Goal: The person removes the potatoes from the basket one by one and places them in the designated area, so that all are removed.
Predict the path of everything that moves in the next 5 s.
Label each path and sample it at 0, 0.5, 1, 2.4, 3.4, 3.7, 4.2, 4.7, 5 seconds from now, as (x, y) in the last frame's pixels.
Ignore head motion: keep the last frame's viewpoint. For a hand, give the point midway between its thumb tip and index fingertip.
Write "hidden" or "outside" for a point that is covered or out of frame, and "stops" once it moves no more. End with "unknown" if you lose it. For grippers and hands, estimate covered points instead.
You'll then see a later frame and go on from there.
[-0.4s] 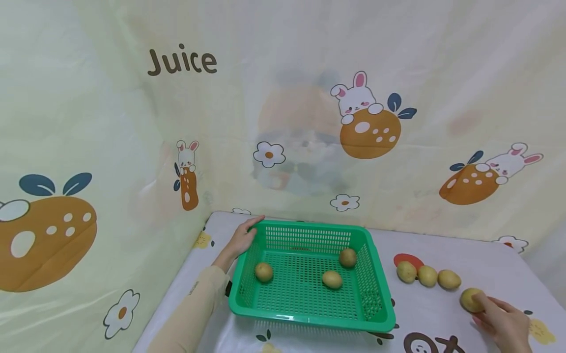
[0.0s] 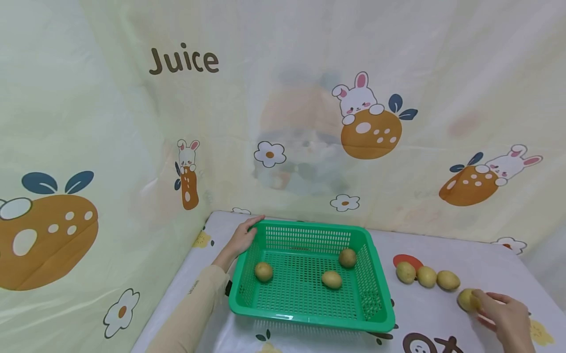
small yellow-brown potato: (264, 272) (264, 272) (264, 272) (264, 270) (266, 264) (266, 253) (268, 240) (285, 239) (307, 237)
right hand: (485, 293) (449, 258) (391, 232) (273, 254) (274, 256) (276, 246) (279, 232) (295, 232) (319, 230)

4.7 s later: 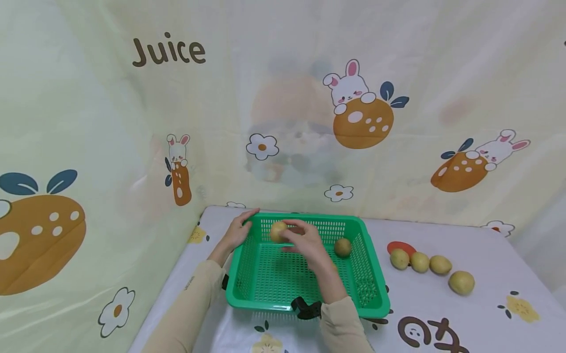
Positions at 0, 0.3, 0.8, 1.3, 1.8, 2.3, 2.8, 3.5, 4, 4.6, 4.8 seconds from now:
small yellow-brown potato: (279, 232) (302, 229) (359, 239) (401, 259) (408, 285) (409, 293) (408, 291) (405, 281) stops
right hand: (290, 225) (314, 222) (370, 231) (412, 250) (420, 277) (422, 287) (426, 280) (405, 229) (365, 225) (343, 233) (343, 232)

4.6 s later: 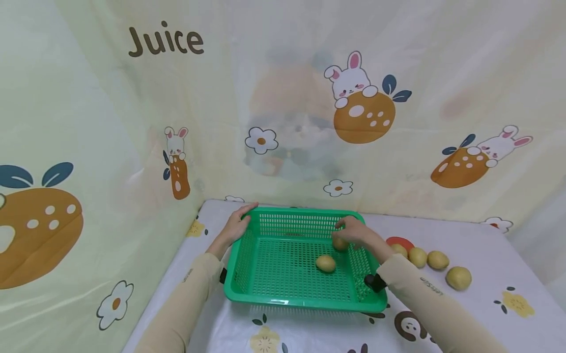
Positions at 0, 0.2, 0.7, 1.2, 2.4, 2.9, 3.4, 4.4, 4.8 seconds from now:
dark brown potato: (340, 242) (340, 242) (339, 241) (337, 240) (330, 241) (325, 235) (330, 224) (355, 218) (363, 217)
right hand: (342, 229) (342, 227) (343, 227) (342, 229) (337, 234) (334, 227) (342, 217) (368, 212) (375, 210)

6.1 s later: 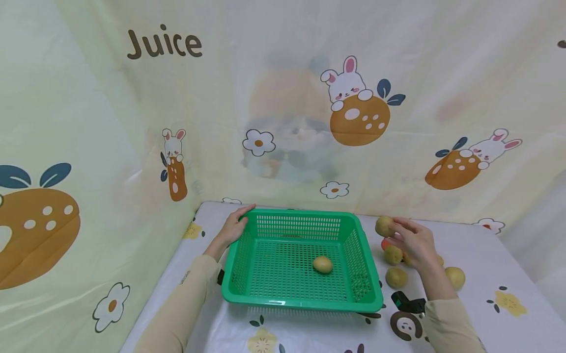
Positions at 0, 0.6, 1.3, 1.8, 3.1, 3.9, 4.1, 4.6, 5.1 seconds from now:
dark brown potato: (385, 227) (399, 234) (429, 249) (458, 265) (471, 301) (465, 298) stops
right hand: (395, 218) (409, 227) (438, 243) (467, 258) (484, 294) (487, 279) (485, 275) (461, 264) (419, 248)

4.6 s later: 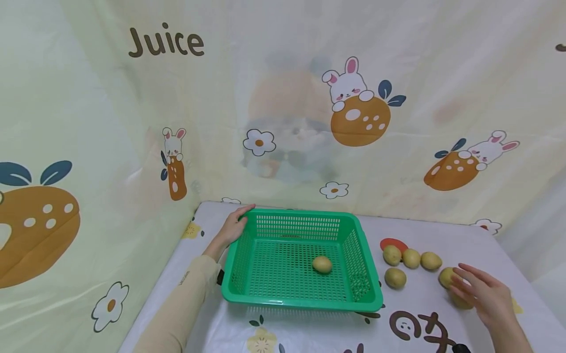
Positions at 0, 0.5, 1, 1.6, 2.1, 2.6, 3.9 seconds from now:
right hand: (460, 264) (418, 248) (387, 229) (370, 216) (347, 219) (334, 233) (329, 251)

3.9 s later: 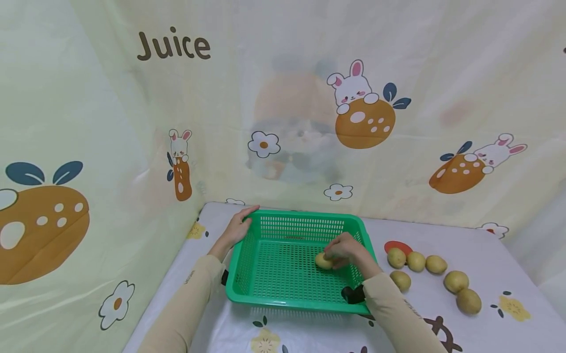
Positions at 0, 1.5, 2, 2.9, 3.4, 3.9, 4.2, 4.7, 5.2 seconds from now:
pale oval potato: (325, 261) (353, 218) (358, 220) (361, 223) (367, 225) (378, 228) (383, 231) (394, 239) (408, 255)
right hand: (333, 253) (365, 213) (369, 215) (371, 218) (377, 220) (388, 223) (394, 227) (404, 234) (419, 251)

